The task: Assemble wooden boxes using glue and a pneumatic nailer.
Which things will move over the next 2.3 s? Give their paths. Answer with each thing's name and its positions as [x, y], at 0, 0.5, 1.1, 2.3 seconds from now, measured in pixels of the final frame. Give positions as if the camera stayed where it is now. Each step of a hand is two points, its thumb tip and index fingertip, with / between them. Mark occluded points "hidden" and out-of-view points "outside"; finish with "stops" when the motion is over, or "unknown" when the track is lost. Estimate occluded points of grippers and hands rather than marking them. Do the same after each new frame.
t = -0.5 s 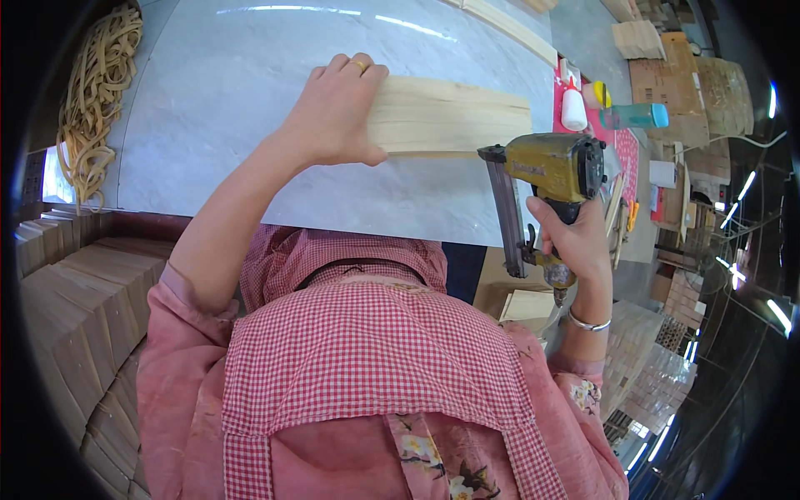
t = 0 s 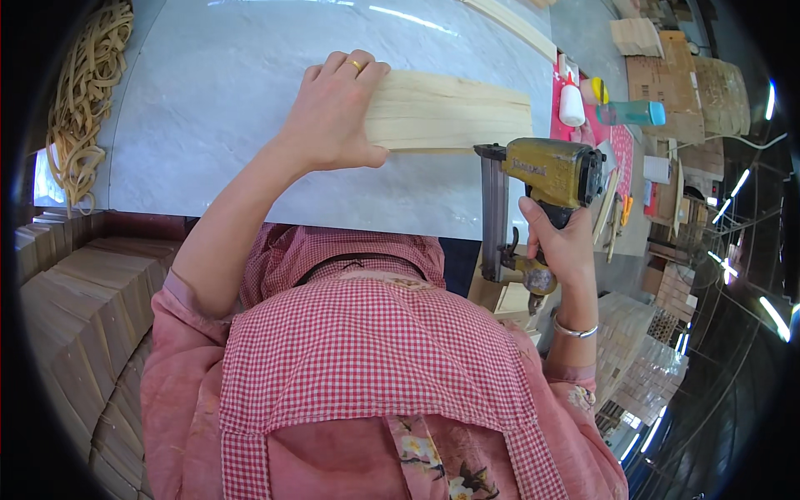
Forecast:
yellow pneumatic nailer: [545, 177] [534, 171] [478, 167] [461, 117]
light wooden box: [444, 112] [428, 112] [417, 107] [392, 91]
left hand: [370, 139]/[384, 69] [364, 147]/[376, 78] [369, 150]/[383, 76] [353, 133]/[334, 50]
right hand: [525, 202]/[528, 206] [512, 204]/[517, 207] [452, 213]/[463, 202] [438, 164]/[457, 155]

